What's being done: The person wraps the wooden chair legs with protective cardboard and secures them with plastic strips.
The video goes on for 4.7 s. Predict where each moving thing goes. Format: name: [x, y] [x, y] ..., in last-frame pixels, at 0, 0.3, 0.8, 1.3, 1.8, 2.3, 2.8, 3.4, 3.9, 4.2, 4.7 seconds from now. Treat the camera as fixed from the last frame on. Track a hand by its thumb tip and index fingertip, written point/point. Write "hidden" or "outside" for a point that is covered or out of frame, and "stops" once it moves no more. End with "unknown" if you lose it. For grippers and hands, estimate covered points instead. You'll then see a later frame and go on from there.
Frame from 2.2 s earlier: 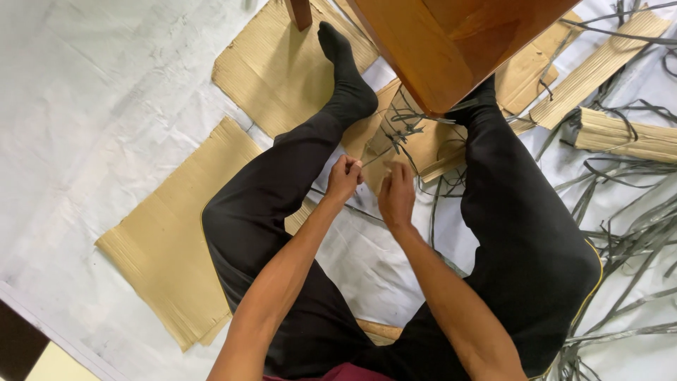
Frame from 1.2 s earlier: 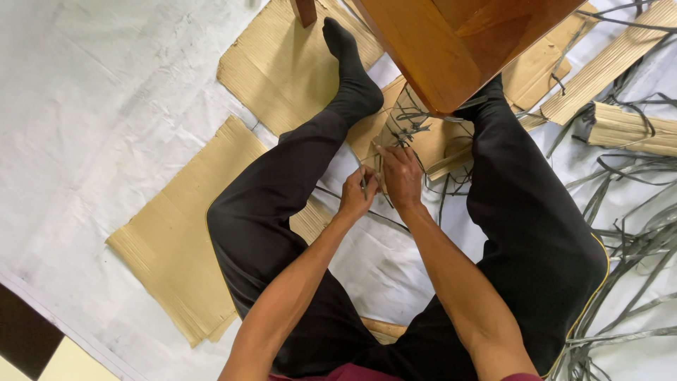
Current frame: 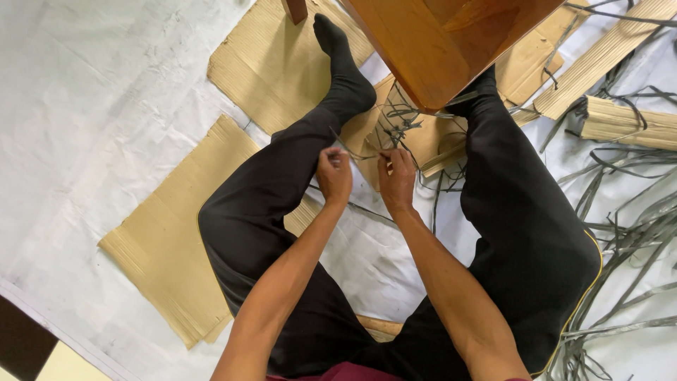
short dark plastic strip: [365, 157] [379, 152] [386, 147] [381, 150] [381, 148] [376, 150] [381, 150] [379, 157] [377, 160] [377, 160] [380, 156]
left hand: [347, 154]/[342, 156] [372, 152]/[377, 140] [385, 149]/[377, 162] [353, 143]/[358, 146] [335, 122]/[339, 132] [341, 128]/[344, 139] [356, 131]/[358, 139] [376, 154]/[373, 159] [375, 161]/[374, 160] stops
right hand: [381, 157]/[381, 155] [381, 162]/[381, 158] [381, 160]/[385, 159] [394, 163]/[390, 169] [413, 158]/[410, 164] [382, 167]/[397, 157] [394, 157]/[389, 160] [375, 168]/[367, 179] [386, 164]/[393, 161] [377, 168]/[379, 172] [384, 157]/[387, 164]

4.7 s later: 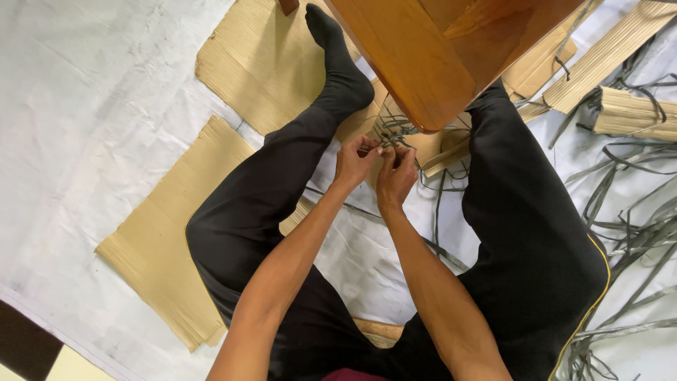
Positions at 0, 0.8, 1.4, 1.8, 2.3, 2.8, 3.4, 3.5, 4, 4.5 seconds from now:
short dark plastic strip: [384, 148] [381, 151] [383, 150] [381, 148] [383, 115] stops
long dark plastic strip: [362, 211] [362, 211] [362, 211] [362, 211] [362, 211] [365, 210] [351, 221] [349, 221] [363, 221] [363, 221]
left hand: [380, 149]/[376, 149] [377, 152]/[376, 150] [380, 150]/[379, 144] [372, 141]/[370, 139] [344, 167]/[339, 150] [350, 224]/[352, 210] [356, 227]/[353, 224] [357, 227]/[354, 224] [408, 189]/[410, 170] [425, 152]/[421, 126]
right hand: [390, 147]/[393, 153] [385, 149]/[385, 148] [386, 148]/[382, 152] [392, 151]/[386, 147] [413, 154]/[418, 146] [474, 228]/[472, 215] [500, 236]/[515, 227] [477, 235]/[495, 226] [466, 251]/[476, 237] [528, 206]/[532, 193]

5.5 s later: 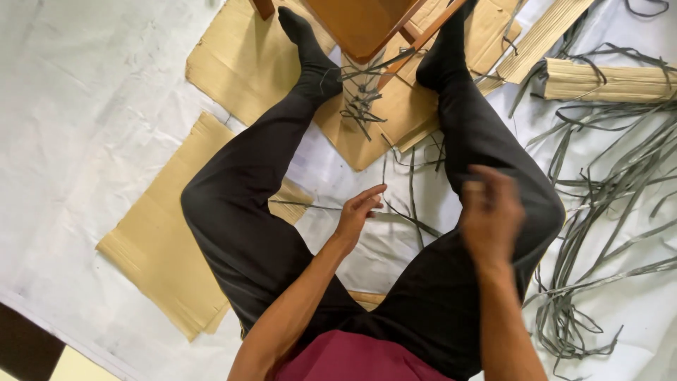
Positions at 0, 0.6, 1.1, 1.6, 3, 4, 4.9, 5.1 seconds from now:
short dark plastic strip: [384, 180] [373, 154] [366, 147] [361, 141] [351, 160] [355, 153] stops
left hand: [377, 198]/[385, 188] [346, 153]/[349, 147] [334, 116]/[346, 110] [341, 130]/[338, 130] [352, 174]/[354, 172] [350, 155]/[348, 153] [335, 148]/[337, 151] [331, 142]/[333, 146]
right hand: [476, 185]/[480, 172] [411, 154]/[403, 154] [382, 125]/[373, 120] [382, 150]/[381, 148] [360, 165]/[354, 153] [357, 164]/[356, 158] [381, 149]/[381, 153] [388, 144]/[388, 147]

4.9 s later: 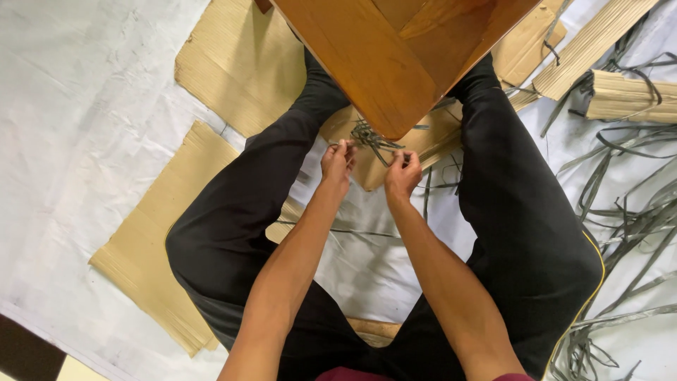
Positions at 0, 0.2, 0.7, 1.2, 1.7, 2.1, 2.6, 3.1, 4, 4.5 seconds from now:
short dark plastic strip: [371, 149] [367, 144] [361, 152] [366, 153] [361, 155] [363, 158] [364, 159] [362, 161] [363, 160] [379, 138]
left hand: [344, 141]/[347, 144] [340, 132]/[342, 137] [336, 139]/[339, 141] [360, 146]/[355, 146] [363, 146]/[361, 151] [361, 146]/[362, 155] [362, 156]/[359, 156] [359, 156]/[356, 158] [355, 153]/[352, 153] [327, 121]/[323, 114]
right hand: [398, 149]/[397, 154] [407, 143]/[406, 147] [373, 166]/[376, 148] [378, 149]/[378, 154] [364, 158]/[360, 165] [363, 157]/[361, 165] [368, 157]/[367, 161] [369, 158]/[364, 162] [371, 155]/[371, 156] [394, 155]/[395, 154]

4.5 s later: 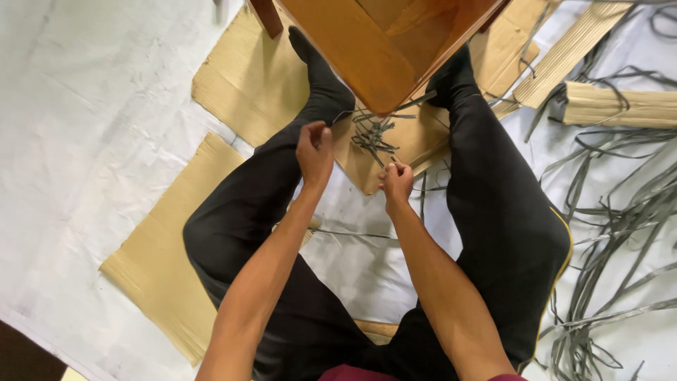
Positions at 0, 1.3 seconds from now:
short dark plastic strip: [377, 149] [365, 90]
left hand: [329, 129]/[325, 124] outside
right hand: [391, 163]/[392, 163] outside

